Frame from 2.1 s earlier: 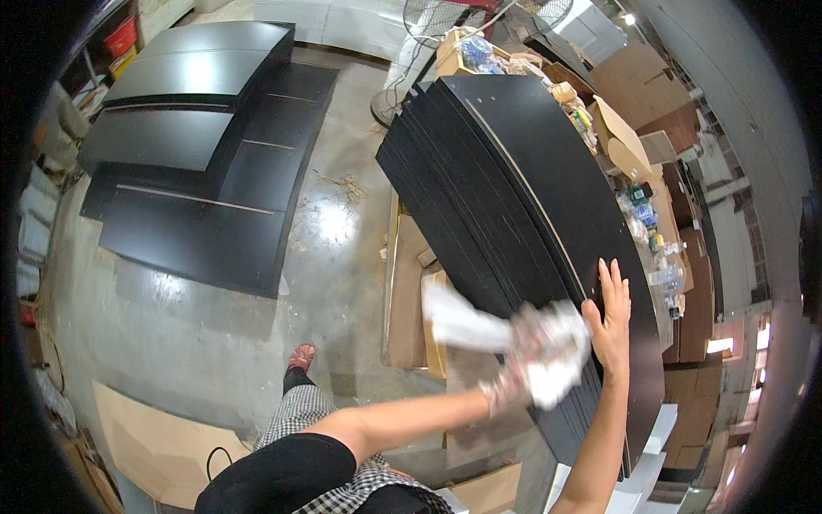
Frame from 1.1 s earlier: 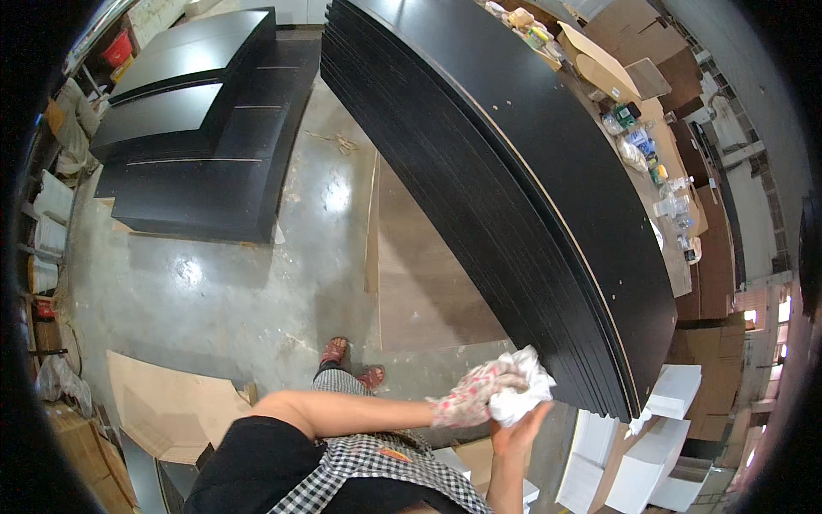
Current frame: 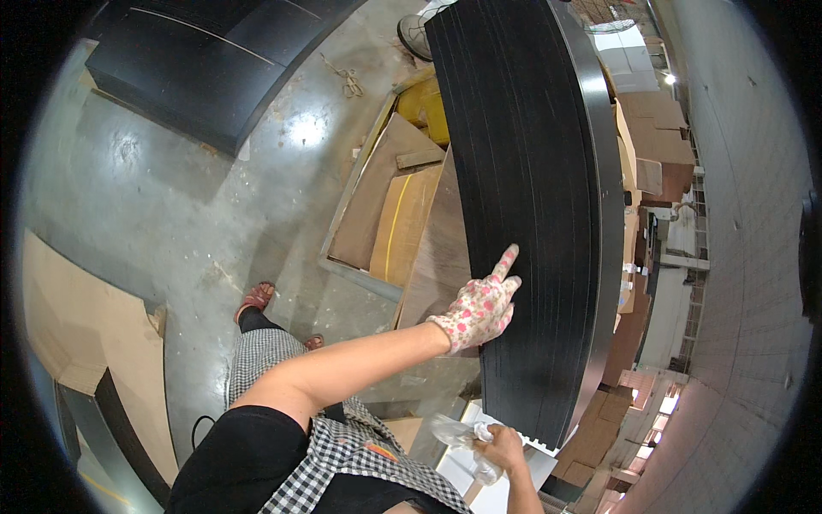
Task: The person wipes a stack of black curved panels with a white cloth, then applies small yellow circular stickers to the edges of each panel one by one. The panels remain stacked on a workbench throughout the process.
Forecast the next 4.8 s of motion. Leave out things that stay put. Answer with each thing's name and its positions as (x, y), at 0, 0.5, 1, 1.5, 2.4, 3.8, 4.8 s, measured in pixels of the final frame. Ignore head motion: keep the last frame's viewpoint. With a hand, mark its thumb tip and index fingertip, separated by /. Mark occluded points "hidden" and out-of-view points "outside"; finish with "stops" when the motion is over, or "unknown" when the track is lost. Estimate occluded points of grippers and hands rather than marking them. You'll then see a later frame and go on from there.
white wiping cloth: (467, 445) (438, 423) (431, 425) (521, 352) (494, 395) (499, 446) (445, 446)
left hand: (504, 307)/(513, 279) (496, 280)/(506, 233) (497, 279)/(503, 232) (519, 344)/(526, 297) (390, 303)/(402, 280) (435, 433)/(445, 428) (498, 404)/(518, 380)
right hand: (476, 445)/(486, 440) (456, 444)/(461, 439) (447, 450)/(451, 443) (528, 350)/(533, 332) (486, 404)/(482, 396) (490, 451)/(490, 447) (457, 449)/(450, 441)

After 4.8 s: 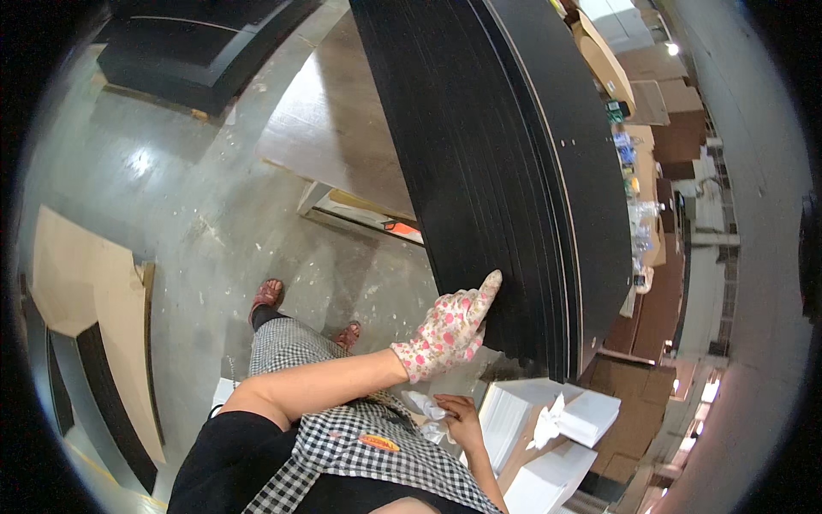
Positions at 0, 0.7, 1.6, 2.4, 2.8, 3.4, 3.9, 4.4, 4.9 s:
white wiping cloth: (429, 412) (487, 438) (465, 288) (440, 237) (520, 364) (515, 380) (501, 353) (495, 337) (464, 339)
left hand: (476, 323)/(492, 266) (469, 331)/(483, 299) (372, 362)/(383, 351) (446, 245)/(421, 207) (513, 379)/(529, 350) (505, 394)/(524, 370) (501, 380)/(492, 319) (501, 342)/(474, 319) (474, 347)/(438, 318)
right hand: (447, 419)/(436, 406) (525, 436)/(496, 433) (469, 322)/(465, 305) (629, 298)/(629, 274) (612, 230)/(609, 200) (616, 234)/(614, 202) (632, 238)/(615, 226) (563, 244)/(566, 219) (588, 239)/(569, 224)

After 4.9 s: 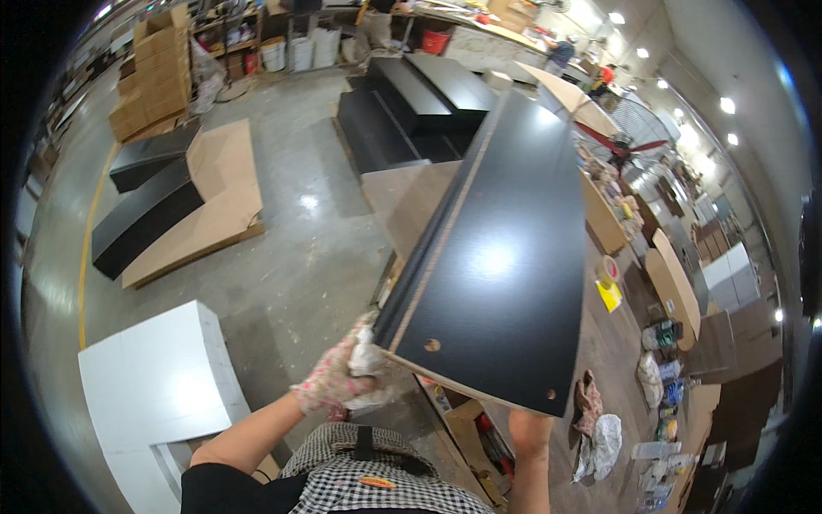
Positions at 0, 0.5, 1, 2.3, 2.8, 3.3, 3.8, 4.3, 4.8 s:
white wiping cloth: (367, 360) (598, 316) (523, 317) (542, 221) (563, 172) (521, 364) (449, 445) (478, 419) (533, 466)
left hand: (369, 381)/(364, 317) (586, 336)/(561, 296) (481, 208)/(475, 181) (502, 238)/(509, 207) (530, 247)/(516, 210) (520, 235)/(536, 212) (520, 228)/(535, 208) (536, 236)/(548, 220) (593, 449)/(623, 423)
right hand: (552, 390)/(538, 367) (626, 390)/(643, 330) (513, 341)/(527, 311) (527, 242)/(536, 230) (552, 176)/(553, 170) (530, 377)/(527, 357) (461, 450)/(450, 430) (479, 436)/(481, 417) (527, 483)/(529, 451)

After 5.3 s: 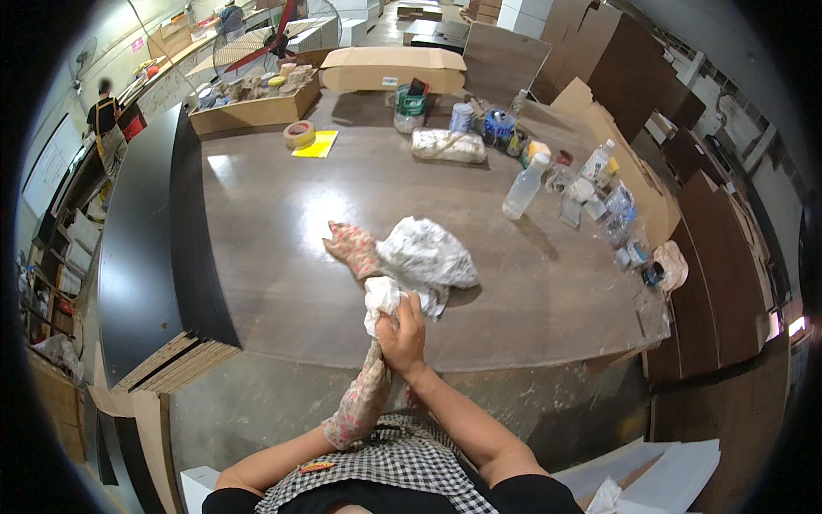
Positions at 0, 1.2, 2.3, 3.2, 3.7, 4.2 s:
white wiping cloth: (383, 303) (319, 278) (290, 264) (290, 264) hidden hidden
yellow sticker sheet: (316, 144) (316, 144) (323, 156) (183, 334) (123, 453) (98, 401)
left hand: (364, 362)/(381, 343) (298, 264)/(293, 248) (296, 303)/(286, 280) (277, 371)/(284, 354) (136, 466)/(133, 452) (113, 417)/(101, 410)
right hand: (378, 315)/(386, 302) (317, 261)/(310, 260) (337, 150)/(341, 158) (265, 344)/(244, 325) (145, 434)/(151, 433) (130, 397)/(119, 384)

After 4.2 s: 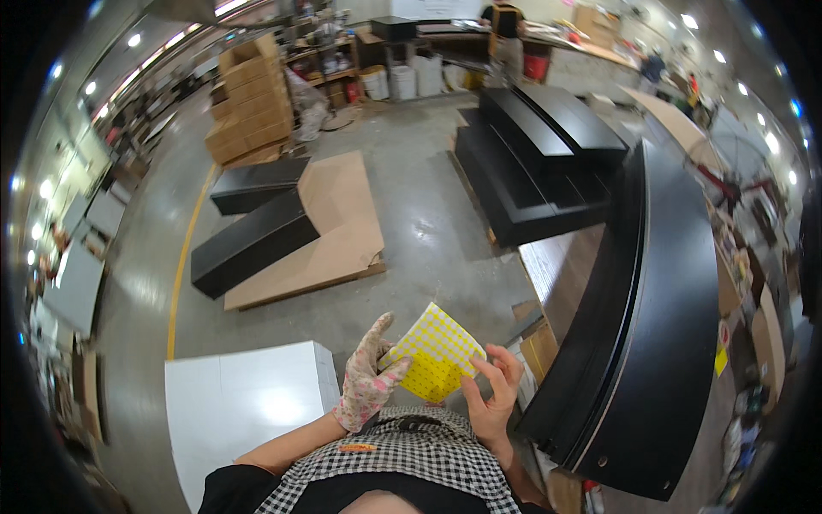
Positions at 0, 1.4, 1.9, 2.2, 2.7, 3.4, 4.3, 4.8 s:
yellow sticker sheet: (434, 353) (528, 106) (551, 94) (553, 84) (567, 90) (588, 101) (581, 83) (588, 87)
left hand: (407, 362)/(385, 318) (499, 179)/(512, 168) (530, 159)/(543, 157) (532, 147)/(542, 147) (548, 152)/(553, 150) (566, 158)/(571, 166) (564, 141)/(568, 148) (566, 144)/(573, 151)
right hand: (466, 380)/(476, 361) (518, 213)/(531, 207) (543, 186)/(549, 186) (543, 166)/(551, 169) (556, 171)/(557, 175) (567, 180)/(562, 184) (561, 152)/(566, 155) (566, 152)/(567, 152)

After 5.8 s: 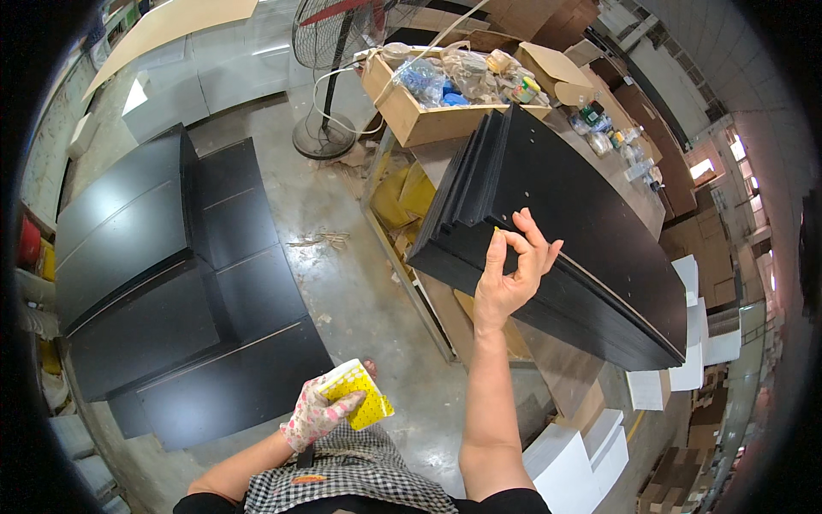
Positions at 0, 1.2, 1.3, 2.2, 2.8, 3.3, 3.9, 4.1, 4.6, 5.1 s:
yellow sticker sheet: (357, 393) (355, 386) (354, 385) (371, 353) (367, 368) (359, 371) (376, 364) (384, 368) (384, 330) (369, 321)
small round yellow sticker: (496, 230) (492, 221) (492, 221) (493, 211) stops
left hand: (360, 396)/(362, 376) (358, 392)/(362, 373) (359, 391)/(363, 372) (374, 354)/(377, 340) (368, 367)/(370, 358) (364, 370)/(365, 359) (378, 368)/(378, 358) (386, 372)/(387, 361) (384, 335)/(386, 320) (370, 325)/(372, 307)
right hand: (497, 232)/(498, 237) (497, 225)/(511, 226) (497, 225)/(513, 226) (413, 361)/(414, 355) (485, 242)/(494, 244) (486, 230)/(493, 237) (483, 231)/(492, 238) (490, 231)/(515, 236) (446, 306)/(448, 299) (431, 326)/(437, 323)

